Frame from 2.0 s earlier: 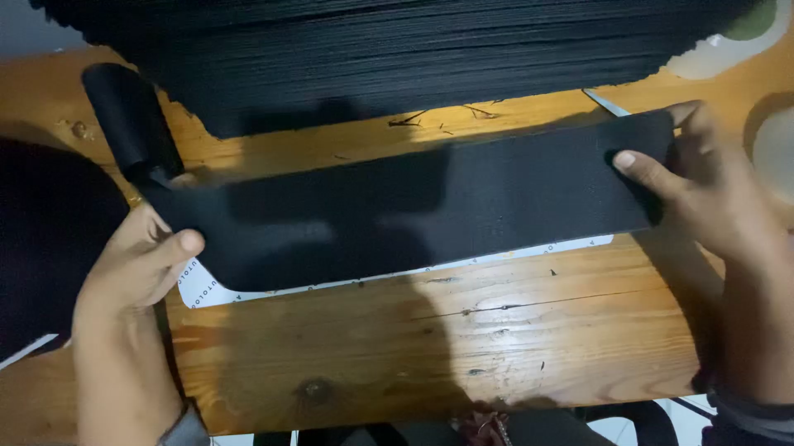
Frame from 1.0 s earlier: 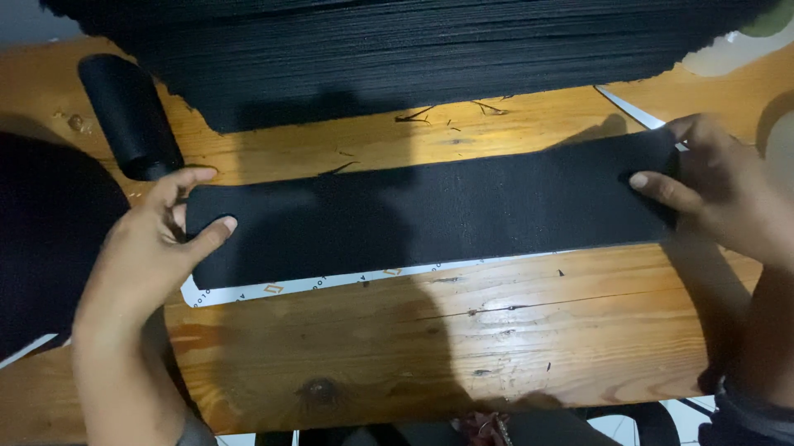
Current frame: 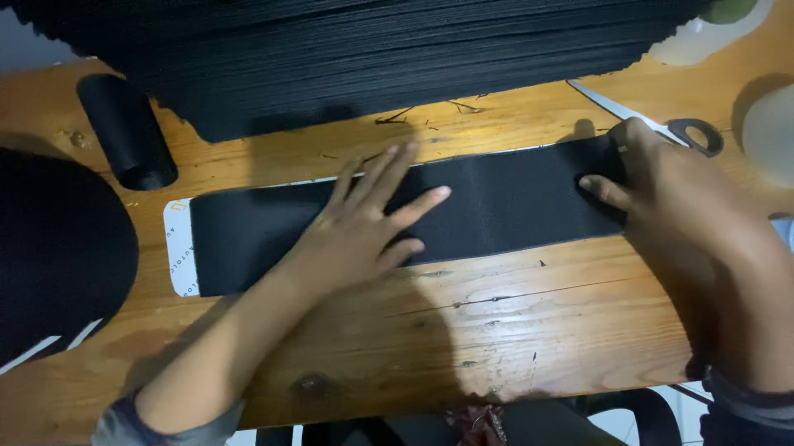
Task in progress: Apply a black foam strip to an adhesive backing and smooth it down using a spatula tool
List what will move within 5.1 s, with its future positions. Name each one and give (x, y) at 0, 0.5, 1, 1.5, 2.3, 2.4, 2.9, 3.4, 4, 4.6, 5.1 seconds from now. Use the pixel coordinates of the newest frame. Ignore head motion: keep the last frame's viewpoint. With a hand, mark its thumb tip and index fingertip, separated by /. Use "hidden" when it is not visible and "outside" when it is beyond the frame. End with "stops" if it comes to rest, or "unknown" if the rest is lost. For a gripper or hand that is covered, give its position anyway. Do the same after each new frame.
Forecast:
black foam strip: (416, 217) (394, 213) (389, 214) (381, 215) (381, 217) (382, 217) (384, 215) (400, 210) (404, 213) (402, 210) (404, 207)
left hand: (417, 242)/(444, 192) (426, 255)/(445, 182) (442, 264)/(450, 183) (427, 266)/(441, 188) (431, 263)/(445, 187) (435, 262)/(448, 187) (369, 234)/(367, 168) (267, 241)/(258, 176) (225, 244)/(214, 208) (218, 224)/(213, 194) (244, 224)/(273, 182)
right hand: (590, 183)/(611, 168) (568, 180)/(611, 164) (572, 187)/(576, 162) (585, 174)/(585, 160) (527, 208)/(531, 166) (486, 244)/(478, 202) (499, 234)/(485, 196) (522, 225)/(507, 188) (524, 227)/(507, 190) (522, 227)/(505, 189) (515, 225)/(500, 190)

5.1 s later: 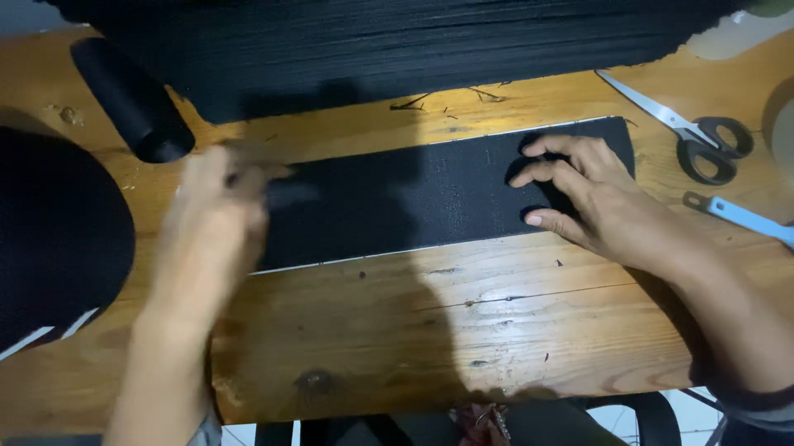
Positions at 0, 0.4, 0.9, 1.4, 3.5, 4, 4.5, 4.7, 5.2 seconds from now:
black foam strip: (416, 198) (402, 206) (397, 205) (396, 206) (373, 212) stops
light blue long-handled brush: (754, 222) (754, 222) (754, 222) (754, 222) (764, 164) (711, 114) (677, 133) (684, 137) (650, 147)
left hand: (247, 211)/(279, 167) (466, 244)/(490, 185) (460, 251)/(483, 188) (460, 252)/(482, 189) (499, 244)/(528, 195) (495, 245)/(527, 194) (490, 246)/(523, 194) (488, 247)/(522, 194) (481, 250)/(516, 195)
right hand: (531, 221)/(517, 185) (518, 225)/(506, 189) (528, 223)/(509, 194) (569, 211)/(559, 167) (773, 154)/(688, 107) (747, 78)/(728, 83) (718, 102)/(699, 112) (776, 99)/(724, 132) (693, 131)/(672, 152)

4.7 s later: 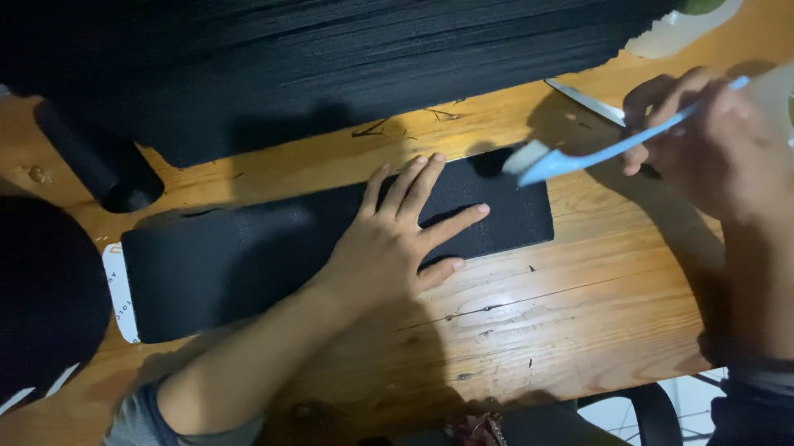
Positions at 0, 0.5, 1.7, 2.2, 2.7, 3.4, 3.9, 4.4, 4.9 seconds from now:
light blue long-handled brush: (624, 145) (593, 158) (578, 152) (575, 195) (558, 200) (568, 140) (569, 155) (572, 155) (608, 128)
left hand: (461, 263)/(486, 209) (456, 266)/(482, 209) (460, 266)/(481, 208) (457, 267)/(479, 208) (456, 268)/(478, 208) (459, 267)/(459, 183) stops
right hand: (706, 101)/(666, 133) (637, 136)/(621, 157) (621, 153)/(600, 136) (606, 210)/(575, 190) (581, 205)/(554, 193) (587, 150)/(574, 144) (606, 166)/(585, 148) (599, 154)/(580, 159) (626, 105)/(604, 125)

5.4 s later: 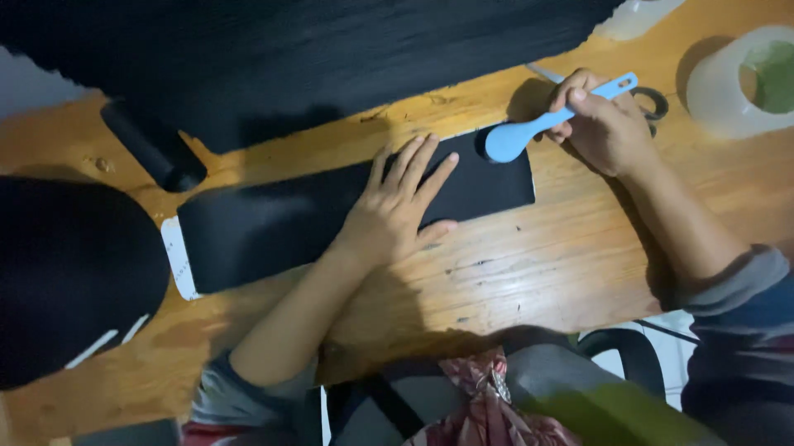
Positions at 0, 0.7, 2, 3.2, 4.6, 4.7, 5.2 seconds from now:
light blue long-handled brush: (558, 116) (557, 115) (545, 147) (551, 114) (551, 126) (557, 107) (557, 104)
right hand: (572, 92)/(557, 111) (572, 94)/(547, 107) (551, 125)/(548, 132) (565, 98)/(550, 107) (567, 104)/(555, 112) (572, 88)/(555, 97) (573, 89)/(554, 95)

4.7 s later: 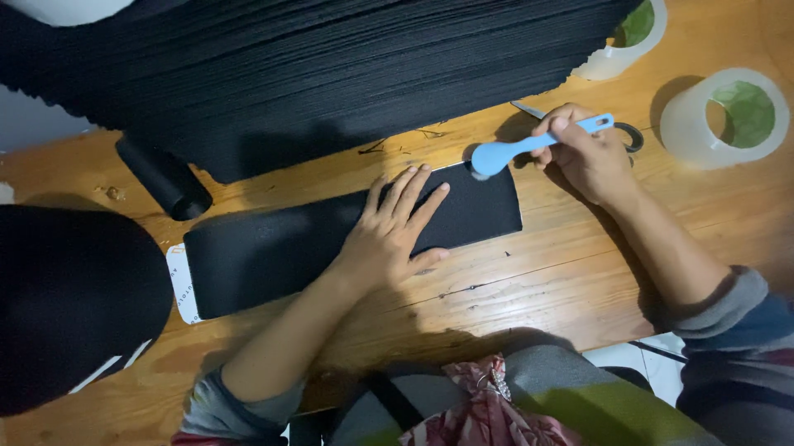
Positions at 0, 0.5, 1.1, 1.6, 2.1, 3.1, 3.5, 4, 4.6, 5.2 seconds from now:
light blue long-handled brush: (540, 141) (540, 139) (562, 130) (565, 139) (563, 146) (522, 158) (517, 153) (508, 159) (535, 140) (542, 160)
right hand: (553, 124)/(538, 132) (553, 126)/(536, 131) (574, 101)/(563, 117) (581, 100)/(555, 129) (578, 105)/(555, 134) (517, 176)/(500, 162) (511, 168)/(493, 154) (503, 178)/(487, 164) (543, 135)/(524, 147) (548, 142)/(531, 170)

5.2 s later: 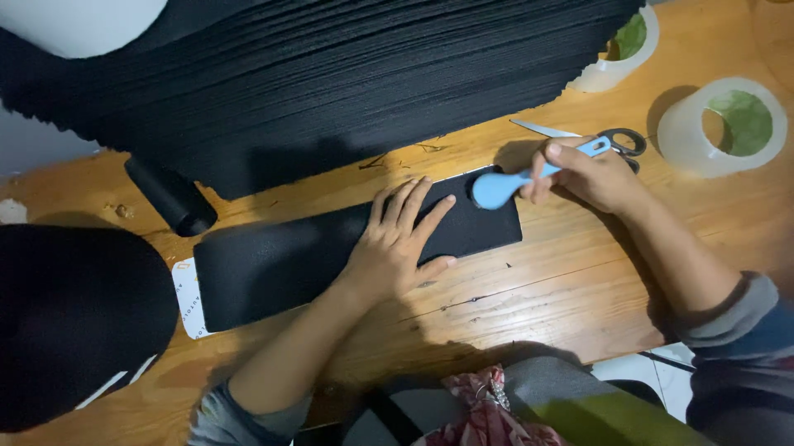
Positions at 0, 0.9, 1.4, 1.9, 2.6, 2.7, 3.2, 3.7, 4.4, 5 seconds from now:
black foam strip: (359, 249) (359, 249) (359, 249) (359, 249) (359, 249) (359, 249) (381, 241) (374, 244) (386, 237) (390, 233)
white printed adhesive backing sheet: (189, 299) (189, 299) (189, 299) (189, 299) (189, 299) (189, 299) (210, 301) (203, 289) (216, 291) (220, 289)
light blue long-handled brush: (541, 171) (557, 176) (565, 192) (546, 190) (527, 177) (527, 166) (533, 161) (528, 168) (529, 156) (506, 199)
left hand: (456, 257)/(453, 198) (457, 259)/(453, 198) (456, 260)/(452, 200) (455, 260)/(452, 199) (455, 259)/(451, 198) (453, 260)/(451, 199) (470, 247)/(457, 172) (428, 276)/(405, 191) (437, 261)/(411, 184) (439, 255)/(415, 179)
right hand: (546, 154)/(531, 181) (565, 145)/(553, 178) (558, 165)/(563, 198) (550, 159)/(538, 192) (530, 156)/(513, 186) (540, 144)/(515, 171) (547, 151)/(526, 155) (538, 158)/(520, 163) (539, 146)/(516, 151) (511, 180)/(492, 193)

